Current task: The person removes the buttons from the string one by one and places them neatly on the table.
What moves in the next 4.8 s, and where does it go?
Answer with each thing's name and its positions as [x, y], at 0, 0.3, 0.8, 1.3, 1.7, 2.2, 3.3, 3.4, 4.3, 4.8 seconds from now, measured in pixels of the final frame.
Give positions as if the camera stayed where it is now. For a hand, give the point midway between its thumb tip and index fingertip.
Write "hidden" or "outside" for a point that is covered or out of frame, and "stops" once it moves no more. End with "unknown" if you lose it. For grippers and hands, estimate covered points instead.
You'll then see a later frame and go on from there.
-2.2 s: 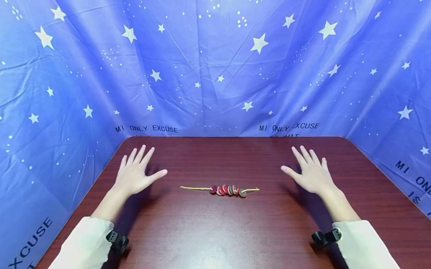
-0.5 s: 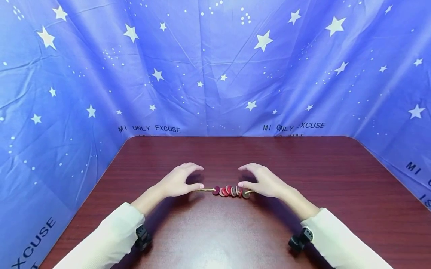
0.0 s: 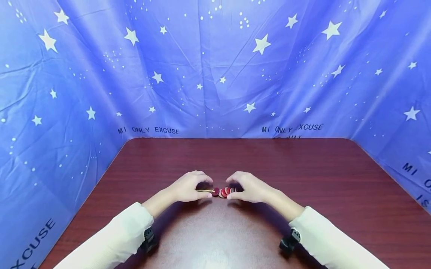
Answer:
dark magenta button: [215, 192] [215, 192] [217, 192] [217, 192] [216, 191] [215, 187] [215, 185] stops
pale pink button: [220, 194] [220, 194] [221, 194] [221, 193] [221, 194] [223, 191] [228, 187] stops
right hand: [230, 190] [225, 196] [224, 197] [224, 198] [224, 199] [227, 195] [231, 190] stops

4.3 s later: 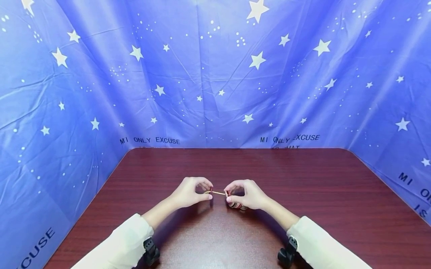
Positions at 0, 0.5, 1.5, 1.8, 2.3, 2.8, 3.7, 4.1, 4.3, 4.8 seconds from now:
dark magenta button: [211, 191] [211, 192] [206, 191] [204, 190] [203, 190] [202, 190] [194, 189] [191, 189] [189, 188] [187, 187]
left hand: [214, 194] [215, 194] [211, 193] [208, 193] [207, 192] [206, 192] [198, 191] [195, 191] [193, 191] [192, 190]

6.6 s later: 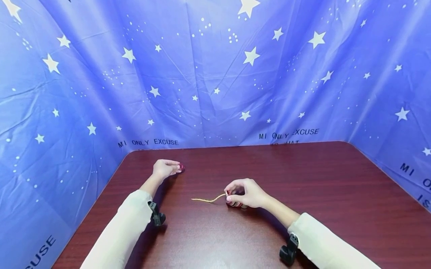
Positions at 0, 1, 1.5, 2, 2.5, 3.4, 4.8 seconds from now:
left hand: [181, 166] [185, 167] [184, 167] [184, 167] [193, 173] [219, 195] [227, 203]

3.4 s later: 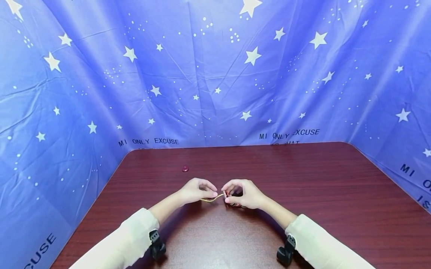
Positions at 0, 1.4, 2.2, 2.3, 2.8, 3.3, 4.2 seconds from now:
left hand: [219, 195] [227, 202] [230, 205] [230, 205] [226, 202] [225, 199] [220, 199]

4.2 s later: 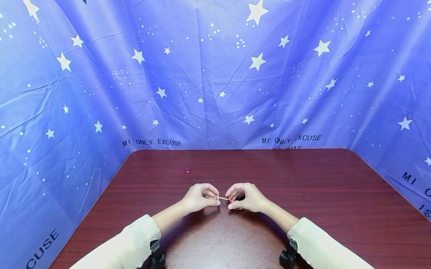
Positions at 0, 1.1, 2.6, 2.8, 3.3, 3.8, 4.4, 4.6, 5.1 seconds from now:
pale pink button: [218, 197] [215, 197] [211, 197] [211, 196] [210, 196] [210, 194] [206, 191] [204, 190] [197, 188]
left hand: [222, 201] [219, 200] [215, 200] [215, 200] [214, 199] [214, 197] [210, 193] [208, 192] [201, 190]

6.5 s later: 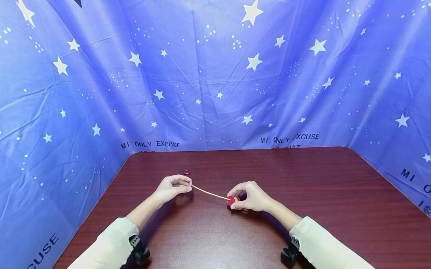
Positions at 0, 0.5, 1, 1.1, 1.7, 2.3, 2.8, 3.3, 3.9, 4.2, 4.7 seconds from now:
pale pink button: [191, 185] [189, 184] [191, 177] [192, 175] [191, 165] [195, 170] stops
left hand: [194, 186] [192, 185] [194, 179] [195, 177] [195, 167] [198, 171] [199, 171] [190, 167] [204, 184] [217, 196] [230, 205]

